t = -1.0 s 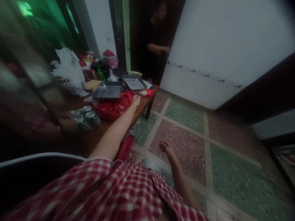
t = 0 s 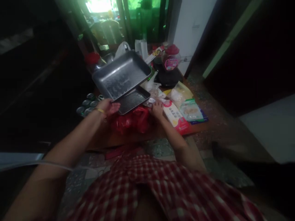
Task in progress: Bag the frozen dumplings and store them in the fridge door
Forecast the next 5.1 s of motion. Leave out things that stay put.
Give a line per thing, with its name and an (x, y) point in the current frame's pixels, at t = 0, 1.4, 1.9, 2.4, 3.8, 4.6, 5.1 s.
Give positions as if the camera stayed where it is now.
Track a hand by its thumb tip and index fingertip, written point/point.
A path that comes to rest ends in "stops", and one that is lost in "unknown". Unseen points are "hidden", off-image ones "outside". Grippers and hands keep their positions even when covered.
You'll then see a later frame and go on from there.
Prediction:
empty gray ridged baking tray: (122, 75) (140, 93) (140, 93) (140, 93) hidden hidden hidden
clear plastic bag: (155, 96) (142, 129) (134, 130) (120, 140) outside outside outside
left hand: (113, 103)/(119, 103) (140, 119)/(139, 117) (137, 127)/(137, 128) (120, 133)/(122, 132) outside outside outside
right hand: (149, 108)/(152, 103) (138, 145)/(139, 148) (134, 113)/(135, 113) (138, 109)/(137, 110) unknown

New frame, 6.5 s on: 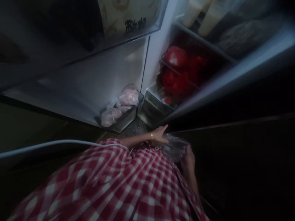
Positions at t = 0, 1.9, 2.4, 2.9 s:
clear plastic bag: (174, 148) (181, 156) (180, 167) (205, 172)
gray metal dumpling tray: hidden (200, 47) (182, 88) (174, 159)
batch of frozen dumplings: hidden hidden (181, 87) (174, 159)
left hand: (169, 143)/(169, 126) (193, 42)/(193, 38) (161, 95)/(160, 86) (148, 171)/(148, 157)
right hand: (186, 144)/(182, 146) (188, 167)/(184, 165) (187, 177)/(183, 174) (199, 171)/(195, 159)

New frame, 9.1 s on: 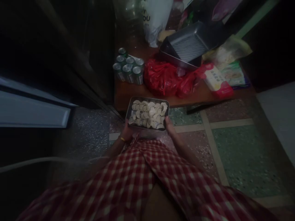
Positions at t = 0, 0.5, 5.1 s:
gray metal dumpling tray: (147, 114) (149, 114) (166, 123)
batch of frozen dumplings: (147, 114) (149, 114) (166, 124)
left hand: (128, 118)/(138, 118) (129, 115)/(132, 118) (147, 103)/(150, 99)

